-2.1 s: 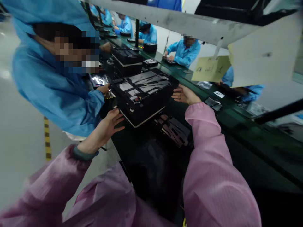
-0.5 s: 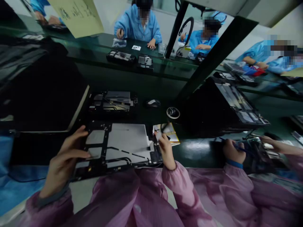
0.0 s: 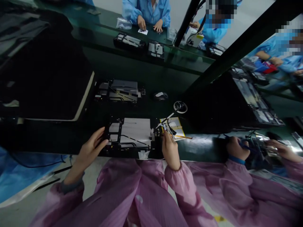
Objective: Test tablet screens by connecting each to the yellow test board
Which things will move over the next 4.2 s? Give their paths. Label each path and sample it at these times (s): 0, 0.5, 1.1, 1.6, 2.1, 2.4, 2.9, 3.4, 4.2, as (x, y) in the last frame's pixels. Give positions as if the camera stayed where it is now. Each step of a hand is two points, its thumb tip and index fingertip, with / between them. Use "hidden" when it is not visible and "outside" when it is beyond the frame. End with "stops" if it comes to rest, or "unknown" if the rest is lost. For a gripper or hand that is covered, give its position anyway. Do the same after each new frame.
tablet screen panel with grey metal back: (133, 136) (141, 116) (114, 63) stops
tablet screen panel with grey metal back: (119, 91) (119, 91) (121, 89) (129, 96) (125, 89) (123, 90) (132, 113) (127, 128) (127, 129)
white cable: (165, 121) (161, 158) stops
left hand: (106, 138)/(103, 127) (107, 110)/(118, 107) (120, 101)/(125, 100) (123, 107)/(130, 107) (115, 106)/(103, 94) (109, 103)/(98, 96) (98, 133)/(97, 126) (140, 149)/(136, 133) (140, 149)/(142, 134)
right hand: (163, 138)/(161, 129) (173, 116)/(170, 114) (157, 75)/(157, 74) (152, 95)/(154, 91) (147, 90)/(150, 85) (143, 92)/(145, 88) (157, 116)/(161, 107) (140, 134)/(139, 126) (145, 134)/(140, 129)

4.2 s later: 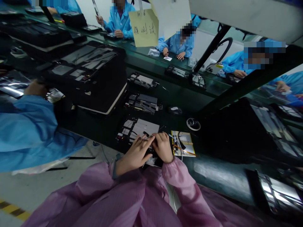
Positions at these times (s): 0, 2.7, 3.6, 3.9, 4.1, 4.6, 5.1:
yellow test board: (183, 144) (198, 135) stops
right hand: (156, 141)/(153, 135) (176, 142)/(173, 141) (179, 147)/(176, 145) stops

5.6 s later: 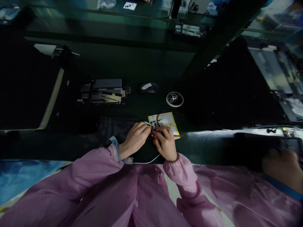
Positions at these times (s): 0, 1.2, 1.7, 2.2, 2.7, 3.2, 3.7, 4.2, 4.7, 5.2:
yellow test board: (164, 125) (163, 130) (163, 130) (164, 129) (162, 129) (163, 132) (164, 129) (165, 125) stops
white cable: (151, 161) (149, 164) (151, 168) (152, 168) (152, 169) (153, 180) (181, 144) stops
left hand: (149, 132)/(150, 133) (153, 146)/(155, 145) (157, 153)/(161, 150) (158, 150)/(162, 149) (155, 148)/(157, 149) (154, 150)/(154, 148) (148, 138)/(149, 140) (147, 137)/(148, 138) stops
right hand: (155, 136)/(151, 132) (172, 147)/(172, 142) (181, 146)/(182, 138) (183, 145)/(184, 140) (181, 134)/(185, 135) (175, 140)/(173, 138) (156, 135)/(155, 135) (155, 135)/(149, 136) stops

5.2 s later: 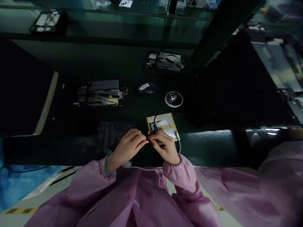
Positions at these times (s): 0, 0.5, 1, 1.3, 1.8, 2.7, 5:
left hand: (146, 140)/(145, 142) (146, 140)/(145, 142) (147, 141)/(145, 144) (146, 141)/(147, 144) (139, 152)/(140, 137) (67, 141)/(73, 130) unknown
right hand: (152, 140)/(148, 141) (151, 141)/(148, 142) (150, 141)/(149, 144) (156, 139)/(153, 138) (163, 125)/(160, 121) (108, 165)/(101, 157) (133, 156)/(128, 153)

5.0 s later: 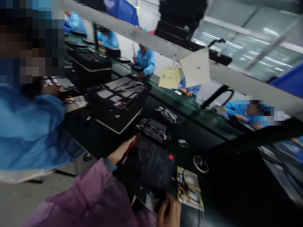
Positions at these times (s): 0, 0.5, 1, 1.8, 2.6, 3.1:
tablet screen panel with grey metal back: hidden (144, 161) (143, 163) (143, 163) (144, 160) (137, 161)
right hand: (167, 199)/(165, 193) (169, 203)/(166, 194) (168, 202)/(165, 193) (168, 200)/(169, 188) (153, 183)/(155, 170) (200, 203)/(195, 203)

